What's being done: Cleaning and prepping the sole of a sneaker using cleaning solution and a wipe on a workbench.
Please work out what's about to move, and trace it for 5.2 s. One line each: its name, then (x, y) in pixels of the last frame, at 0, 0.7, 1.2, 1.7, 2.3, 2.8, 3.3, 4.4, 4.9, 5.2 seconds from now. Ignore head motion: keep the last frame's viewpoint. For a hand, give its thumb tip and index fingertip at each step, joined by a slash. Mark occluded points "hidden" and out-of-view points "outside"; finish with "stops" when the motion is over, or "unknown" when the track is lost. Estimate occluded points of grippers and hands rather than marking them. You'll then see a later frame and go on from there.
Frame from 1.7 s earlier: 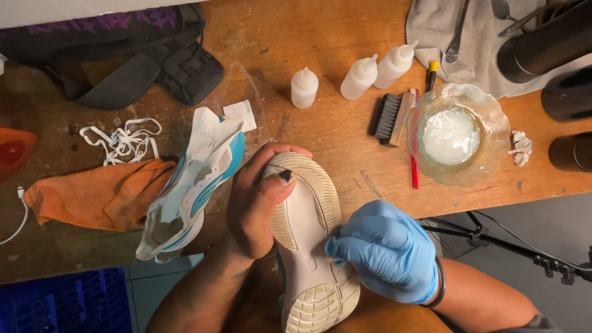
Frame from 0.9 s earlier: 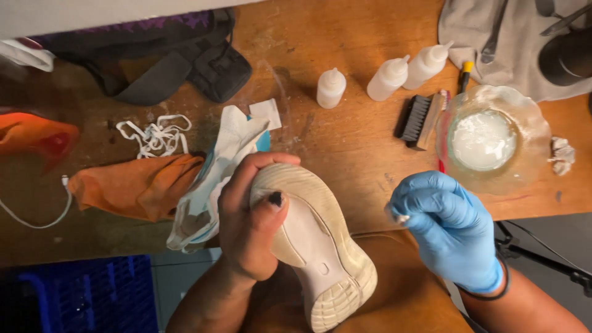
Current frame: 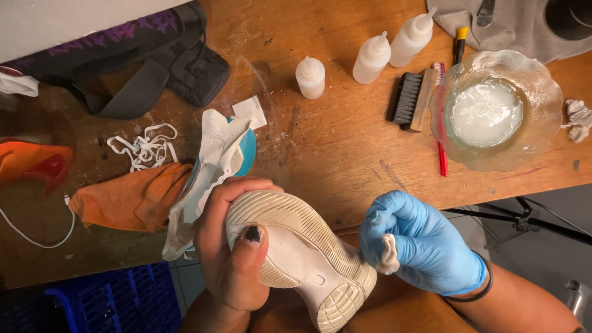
white sneaker with beige ribbed sole: (302, 259) (309, 245) (320, 241) (329, 238) (333, 242) (334, 243) (332, 242) (323, 233) (318, 238) (320, 243)
small crumpled white wipe: (388, 253) (370, 234) hidden hidden hidden hidden hidden (369, 213) hidden hidden
left hand: (256, 231)/(270, 185) (267, 209)/(283, 171) (281, 200)/(297, 167) (295, 190)/(311, 163) (298, 187)/(317, 166) (298, 185)/(317, 163) (298, 186)/(317, 163) (286, 182)/(315, 156) (294, 177)/(320, 159) (295, 181)/(321, 160)
right hand: (388, 247)/(380, 228) (385, 235)/(379, 232) (357, 244)/(352, 238) (376, 217)/(358, 223) (372, 237)/(353, 232) (372, 236)/(347, 228) (367, 226)/(343, 221) (378, 215)/(374, 203) (357, 213)/(335, 204) (357, 210)/(336, 202)

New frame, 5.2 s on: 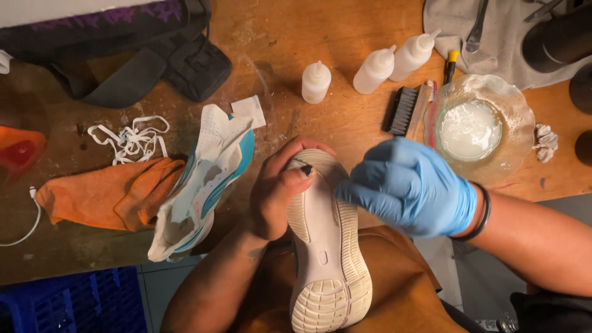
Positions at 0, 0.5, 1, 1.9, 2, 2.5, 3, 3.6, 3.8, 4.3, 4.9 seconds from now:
white sneaker with beige ribbed sole: (326, 239) (315, 241) (325, 246) (324, 236) (324, 226) (329, 230) (347, 236) (355, 248) (363, 248) (365, 246) (367, 245)
small crumpled white wipe: hidden hidden hidden (351, 204) (355, 197) (337, 216) (350, 210) (340, 225) (347, 222) (358, 208) (370, 214)
left hand: (304, 176)/(328, 158) (292, 200)/(311, 165) (302, 202)/(318, 170) (295, 199)/(308, 159) (298, 204)/(304, 158) (319, 222)/(313, 175) (353, 243)/(338, 177) (363, 250)/(350, 182) (366, 253)/(349, 166) (368, 256)/(330, 154) (371, 259)/(334, 161)
right hand: (362, 208)/(341, 199) (354, 234)/(361, 226) (380, 224)/(352, 226) (358, 216)/(356, 213) (355, 207)/(362, 193) (342, 217)/(349, 206) (369, 209)/(357, 199) (366, 208)/(344, 205) (372, 199)/(349, 207) (371, 188)/(353, 198) (394, 191)/(361, 205)

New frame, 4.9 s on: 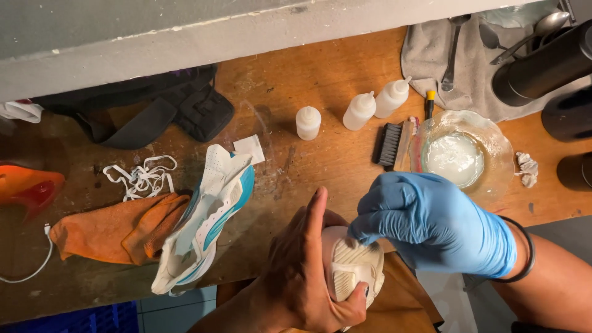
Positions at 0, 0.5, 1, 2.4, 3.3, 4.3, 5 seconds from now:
white sneaker with beige ribbed sole: (354, 270) (352, 271) (341, 269) (352, 265) (323, 265) (315, 266) (330, 251)
small crumpled white wipe: (354, 240) hidden hidden (342, 224) (331, 217) (356, 217) (350, 197)
left hand: (361, 285)/(320, 194) (358, 276)/(320, 189) (343, 276)/(339, 207) (356, 265)/(316, 176) (311, 250)/(324, 197) (293, 244)/(304, 190) (317, 220)/(332, 178)
right hand: (375, 218)/(345, 232) (368, 246)/(342, 234) (361, 242)/(343, 232) (351, 214)/(332, 212) (341, 223)/(330, 213) (357, 209)/(356, 211) (345, 200)/(342, 192)

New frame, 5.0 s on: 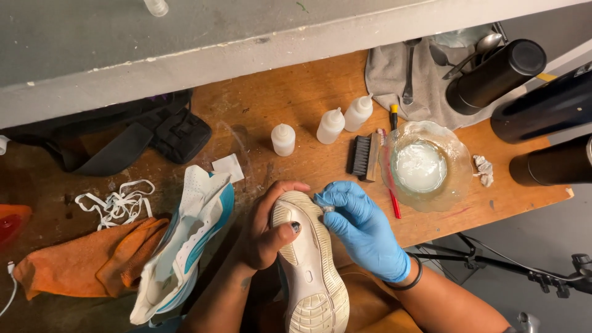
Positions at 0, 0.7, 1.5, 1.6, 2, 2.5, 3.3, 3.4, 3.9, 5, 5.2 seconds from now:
white sneaker with beige ribbed sole: (310, 262) (285, 246) (284, 240) (285, 239) (285, 239) (284, 240) (283, 256) (281, 257) (276, 265) (278, 283) (284, 273)
small crumpled white wipe: (327, 209) hidden hidden hidden (359, 183) (345, 180) hidden hidden hidden hidden hidden
translucent squeeze bottle: (330, 126) (317, 127) (326, 132) (326, 151) (354, 239) (333, 234) (331, 169) (330, 164) (329, 127) stops
translucent squeeze bottle: (283, 140) (283, 140) (283, 140) (283, 140) (283, 140) (283, 140) (277, 142) (277, 143) (323, 168) (289, 139) (289, 130)
left hand: (296, 232)/(309, 191) (264, 215)/(285, 189) (262, 213)/(281, 187) (262, 213)/(281, 187) (262, 214)/(279, 185) (261, 215)/(277, 186) (260, 218)/(278, 185) (260, 218)/(277, 185) (251, 231)/(270, 192) (255, 261)/(272, 213) (263, 250)/(284, 208)
right hand: (323, 212)/(319, 205) (352, 113)/(342, 105) (359, 123)/(344, 119) (359, 139)/(353, 132) (363, 177)/(363, 170) (350, 172)/(351, 165) (290, 121)/(276, 122) (288, 122)/(274, 125) (359, 138)/(359, 134) (307, 130)/(290, 127) (322, 177)/(313, 175)

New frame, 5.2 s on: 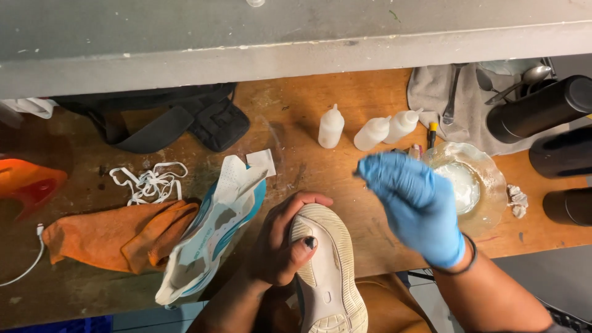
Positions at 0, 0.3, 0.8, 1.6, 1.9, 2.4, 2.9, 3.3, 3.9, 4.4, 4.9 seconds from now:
white sneaker with beige ribbed sole: (326, 270) (341, 270) (354, 278) (355, 281) (362, 283) (358, 283) (364, 285) (361, 284) (357, 283) (324, 284) (328, 285)
small crumpled white wipe: hidden (352, 227) hidden hidden hidden hidden hidden hidden hidden (422, 245) (396, 249)
left hand: (311, 244)/(327, 206) (333, 246)/(346, 209) (348, 254)/(355, 213) (347, 262)/(354, 217) (358, 264)/(363, 221) (348, 267)/(359, 218) (355, 269)/(364, 219) (354, 266)/(361, 217) (348, 265)/(354, 218) (286, 240)/(316, 216) (292, 249)/(319, 214)
right hand: (366, 181)/(360, 177) (370, 234)/(358, 225) (372, 223)/(347, 224) (383, 241)/(354, 236) (357, 248)/(344, 229) (389, 229)/(373, 232) (389, 250)/(358, 242) (388, 255)/(361, 246) (388, 244)/(373, 241) (416, 244)/(421, 251) (396, 249)/(391, 245)

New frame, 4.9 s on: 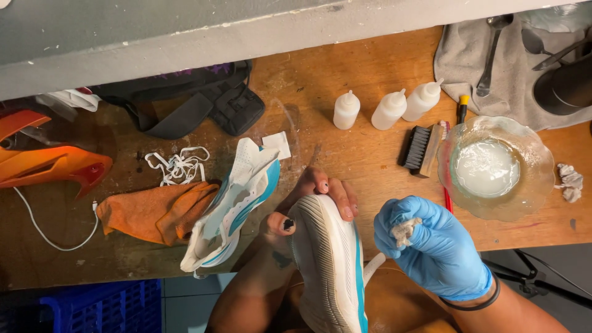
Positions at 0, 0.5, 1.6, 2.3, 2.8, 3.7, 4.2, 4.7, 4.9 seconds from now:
white sneaker with beige ribbed sole: (328, 265) (332, 266) (342, 257) stops
small crumpled white wipe: (404, 232) (372, 215) (369, 239) (364, 233) hidden hidden hidden hidden hidden
left hand: (295, 228)/(322, 195) (310, 239)/(332, 192) (325, 217)/(350, 190) (330, 214)/(355, 190) (329, 217)/(353, 188) (331, 218)/(357, 192) (322, 218)/(347, 191) (327, 218)/(353, 191) (322, 216)/(351, 190)
right hand: (404, 232)/(399, 228) (374, 208)/(371, 202) (388, 238)/(372, 232) (387, 232)/(368, 227) (385, 246)/(380, 243) (381, 247)/(361, 244) (390, 246)/(366, 247) (383, 263)/(364, 257) (378, 266)/(364, 257)

